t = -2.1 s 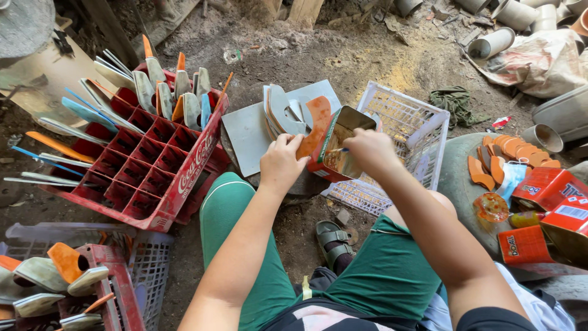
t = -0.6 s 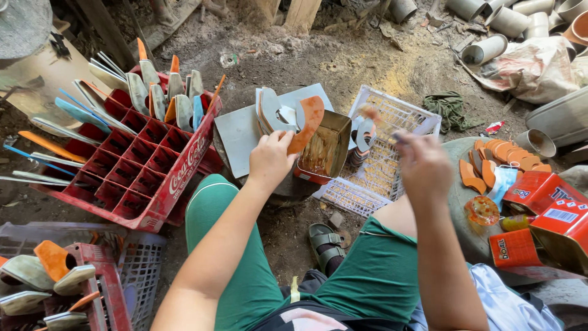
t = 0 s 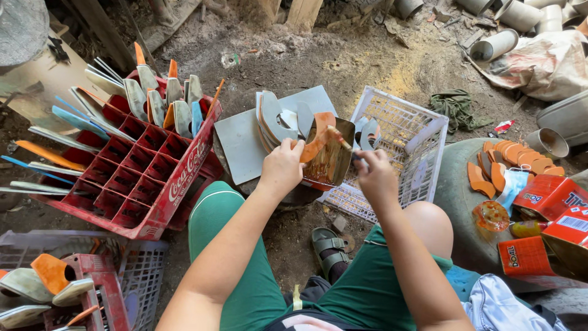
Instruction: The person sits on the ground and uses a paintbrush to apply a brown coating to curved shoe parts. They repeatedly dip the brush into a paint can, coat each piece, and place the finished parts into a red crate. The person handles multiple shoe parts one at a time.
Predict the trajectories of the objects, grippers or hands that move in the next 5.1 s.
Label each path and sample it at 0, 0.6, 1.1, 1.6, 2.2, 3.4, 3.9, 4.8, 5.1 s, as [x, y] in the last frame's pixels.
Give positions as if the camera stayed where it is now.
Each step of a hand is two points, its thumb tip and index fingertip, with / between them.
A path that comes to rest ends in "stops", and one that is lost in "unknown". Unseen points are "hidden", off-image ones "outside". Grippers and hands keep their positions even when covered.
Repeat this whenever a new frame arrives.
orange curved shoe part: [319, 137] [323, 140] [324, 146] [328, 147] [320, 144] [319, 140] [318, 140] [321, 143] [321, 149]
blue-handled paintbrush: [347, 147] [350, 140] [343, 150] [350, 139] [347, 152] [350, 134] [346, 146] [351, 136] [347, 147]
right hand: [352, 165]/[351, 157] [357, 161]/[357, 154] [358, 160]/[357, 156] [361, 155]/[359, 148] [360, 167]/[358, 160] [358, 151]/[358, 143] [354, 161]/[357, 154] [360, 152]/[360, 145] [353, 161]/[355, 154]

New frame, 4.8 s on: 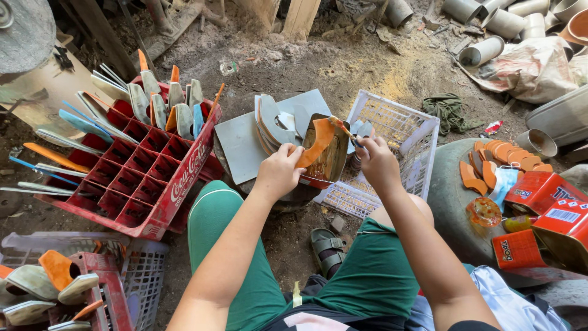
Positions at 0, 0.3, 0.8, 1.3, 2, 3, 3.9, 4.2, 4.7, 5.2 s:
orange curved shoe part: [321, 141] [320, 146] [322, 143] [316, 137] [308, 135] [309, 143] [310, 147] [310, 145] [302, 144] [307, 146]
blue-handled paintbrush: [349, 134] [345, 145] [348, 138] [352, 133] [330, 149] [343, 152] [342, 153] [341, 153] [327, 154] [336, 139]
left hand: [302, 170]/[301, 149] [300, 172]/[301, 151] [300, 171]/[301, 150] [298, 169]/[296, 147] [301, 163]/[289, 134] [296, 147]/[313, 152] [294, 148]/[311, 153] [295, 148]/[311, 154] [293, 149]/[308, 149] [298, 154]/[313, 153]
right hand: [358, 149]/[358, 142] [351, 159]/[353, 151] [358, 150]/[358, 145] [367, 146]/[365, 143] [348, 154]/[345, 152] [344, 160]/[345, 151] [353, 162]/[347, 154] [345, 165]/[343, 157] [335, 163]/[336, 157] [335, 157]/[338, 151]

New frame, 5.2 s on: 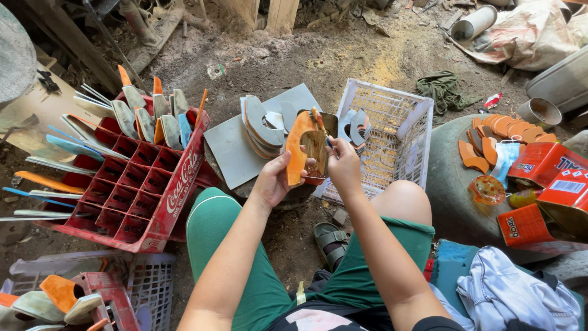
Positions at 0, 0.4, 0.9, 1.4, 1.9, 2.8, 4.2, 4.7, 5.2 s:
orange curved shoe part: [294, 142] [294, 142] [293, 139] [291, 139] [281, 133] [280, 134] [286, 133] [293, 137] [295, 134]
blue-handled paintbrush: [324, 131] [327, 135] [331, 135] [327, 136] [304, 161] [322, 134] [336, 132] [329, 136] [328, 145]
left hand: [285, 151]/[301, 148] [283, 150]/[301, 149] [279, 146]/[299, 146] [278, 145]/[298, 145] [268, 142]/[289, 140] [270, 142]/[289, 140] [274, 142]/[294, 139] [283, 147]/[300, 145] [283, 147]/[301, 144]
right hand: [326, 150]/[328, 144] [328, 153]/[330, 145] [337, 149]/[338, 141] [331, 151]/[332, 143] [321, 169]/[321, 164] [328, 144]/[330, 137] [340, 146]/[343, 137] [326, 150]/[329, 146] [333, 158]/[335, 153]

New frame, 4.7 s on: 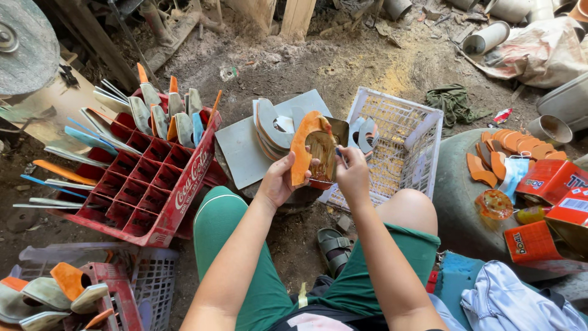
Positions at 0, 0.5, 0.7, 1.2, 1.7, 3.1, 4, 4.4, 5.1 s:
orange curved shoe part: [300, 142] [303, 139] [294, 136] [297, 141] [295, 139] [305, 149] [251, 141] [60, 162] [71, 120]
blue-handled paintbrush: [335, 143] [334, 151] [343, 146] [318, 147] [337, 140] [347, 133] [319, 167] [312, 165] [323, 165]
left hand: [289, 151]/[306, 150] [289, 151]/[307, 149] [283, 148]/[300, 146] [286, 151]/[303, 148] [281, 148]/[302, 146] [289, 155]/[309, 157] [257, 147]/[274, 141] [135, 175]/[130, 149] [99, 124]/[100, 117]
right hand: [332, 156]/[335, 152] [338, 164]/[340, 159] [345, 162]/[349, 155] [327, 161]/[330, 154] [339, 158]/[341, 152] [354, 141]/[348, 137] [330, 168]/[330, 162] [317, 159]/[316, 157] [310, 148]/[310, 142]

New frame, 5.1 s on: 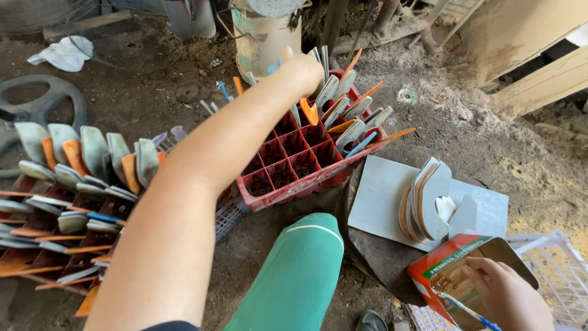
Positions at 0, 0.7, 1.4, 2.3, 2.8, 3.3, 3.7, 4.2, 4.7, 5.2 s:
orange curved shoe part: [309, 109] [316, 104] [308, 93] [308, 93] [313, 95] [320, 93] [318, 93] [318, 94] [313, 101] [313, 101]
left hand: [304, 93]/[308, 87] [313, 94]/[318, 86] [311, 81]/[334, 53] [303, 70]/[323, 52] [303, 97]/[305, 100] [314, 84]/[318, 84] [314, 74]/[316, 75] [310, 76]/[319, 74] [326, 65]/[335, 52] [417, 176]/[422, 161]
right hand: [469, 272]/[472, 263] [483, 244]/[485, 233] [335, 100]/[332, 96] [398, 106]/[399, 96] [436, 165]/[435, 159] [436, 166]/[435, 161] [436, 166]/[435, 161] [434, 168]/[433, 164] [432, 187]/[449, 192] [425, 192]/[441, 202]

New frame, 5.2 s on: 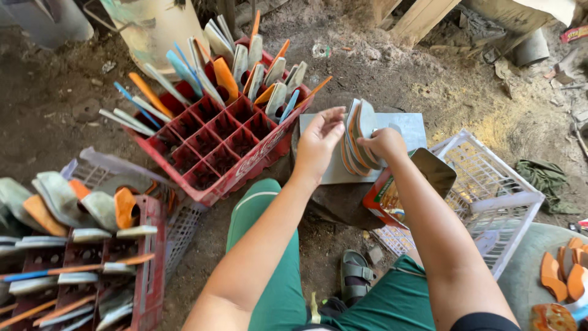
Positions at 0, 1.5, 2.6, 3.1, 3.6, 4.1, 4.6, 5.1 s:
blue-handled paintbrush: [397, 211] [397, 211] [397, 211] [397, 211] [397, 211] [397, 219] [446, 208] [468, 198]
grey curved shoe part: hidden [304, 131] [415, 167] [446, 181] [431, 177] [410, 160] [416, 162] [418, 163]
left hand: [341, 127]/[342, 112] [307, 142]/[314, 142] [400, 193]/[414, 166] [423, 219]/[424, 185] [408, 212]/[413, 188] [390, 198]/[387, 173] [392, 199]/[395, 168] [385, 190]/[397, 171]
right hand: [359, 142]/[374, 146] [332, 167]/[343, 156] [441, 148]/[406, 141] [489, 153]/[450, 158] [457, 153]/[443, 154] [411, 222]/[413, 220] [471, 214]/[468, 213] [476, 215]/[472, 204]

